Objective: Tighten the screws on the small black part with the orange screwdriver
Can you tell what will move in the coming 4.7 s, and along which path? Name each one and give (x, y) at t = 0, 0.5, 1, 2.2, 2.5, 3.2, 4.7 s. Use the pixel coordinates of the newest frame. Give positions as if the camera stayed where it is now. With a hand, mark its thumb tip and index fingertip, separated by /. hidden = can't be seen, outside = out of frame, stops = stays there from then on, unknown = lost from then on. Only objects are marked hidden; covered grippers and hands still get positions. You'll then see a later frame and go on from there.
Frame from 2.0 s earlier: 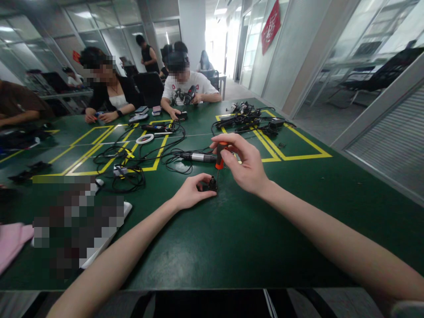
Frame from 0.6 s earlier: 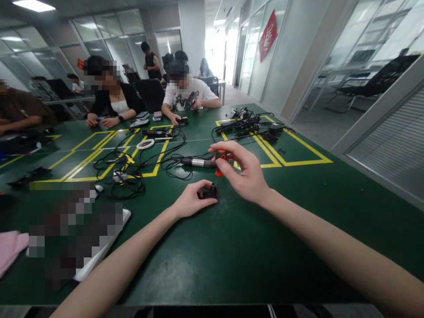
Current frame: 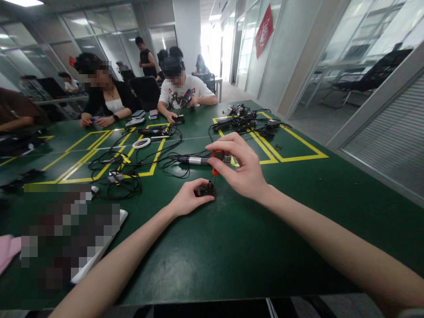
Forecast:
left hand: (215, 198)/(212, 189) (215, 198)/(212, 186) (214, 198)/(211, 185) (207, 188)/(212, 188) (206, 190)/(211, 188) (209, 194)/(211, 189) (209, 195)/(211, 191)
right hand: (209, 158)/(203, 153) (210, 158)/(204, 151) (214, 153)/(203, 141) (207, 161)/(195, 154) (213, 156)/(199, 147) (213, 155)/(200, 141) (211, 158)/(198, 143)

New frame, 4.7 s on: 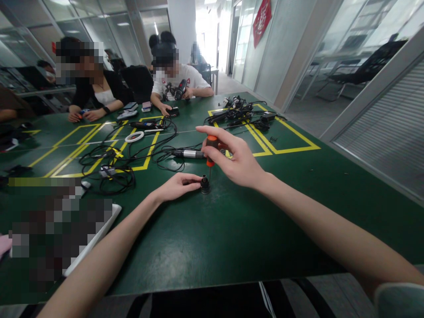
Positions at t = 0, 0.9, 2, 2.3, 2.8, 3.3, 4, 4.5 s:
right hand: (204, 150)/(191, 134) (204, 145)/(198, 143) (203, 152)/(198, 142) (209, 152)/(197, 137) (206, 151)/(201, 144) (205, 152)/(202, 144) (203, 153)/(202, 143) (207, 150)/(195, 137)

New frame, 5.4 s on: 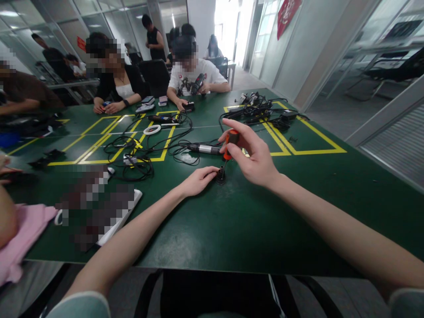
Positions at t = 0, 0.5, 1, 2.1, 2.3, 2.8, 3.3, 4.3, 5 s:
right hand: (227, 146)/(218, 125) (223, 145)/(221, 138) (217, 140)/(217, 145) (220, 147)/(219, 143) (218, 142)/(225, 141) (216, 145)/(222, 141) (214, 146)/(222, 144) (220, 145)/(217, 144) (222, 145)/(217, 135)

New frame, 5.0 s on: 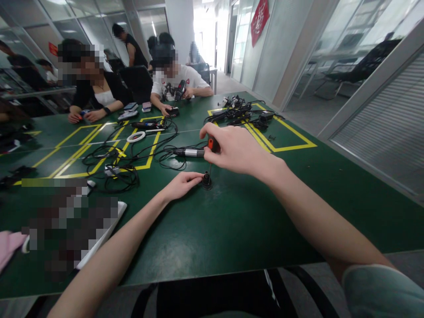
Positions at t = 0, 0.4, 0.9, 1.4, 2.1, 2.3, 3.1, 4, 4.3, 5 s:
left hand: (205, 180)/(209, 180) (206, 181)/(210, 180) (205, 182)/(210, 179) (205, 182)/(208, 181) (205, 189)/(205, 182) (205, 189)/(203, 184) (205, 196)/(205, 183) (208, 192)/(206, 181) stops
right hand: (206, 149)/(201, 139) (200, 150)/(200, 143) (203, 151)/(200, 145) (195, 154)/(202, 152) (200, 151)/(199, 148) (200, 152)/(198, 149) (193, 157)/(201, 152) (195, 156)/(204, 154) (194, 152)/(199, 153) (199, 156)/(201, 151)

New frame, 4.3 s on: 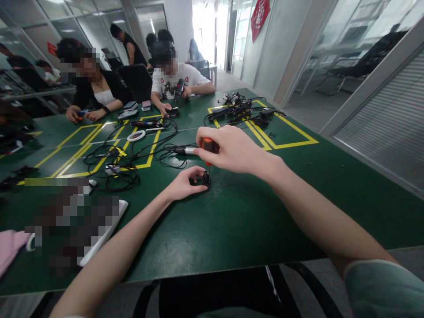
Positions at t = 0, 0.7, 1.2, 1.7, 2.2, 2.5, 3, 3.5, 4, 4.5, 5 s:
right hand: (194, 150)/(199, 150) (199, 153)/(201, 148) (201, 150)/(199, 147) (199, 153)/(204, 149) (202, 156)/(199, 145) (198, 146)/(203, 144) (198, 147)/(202, 146) (205, 150)/(198, 140) (203, 151)/(201, 145) (207, 152)/(200, 143) (206, 155)/(201, 146)

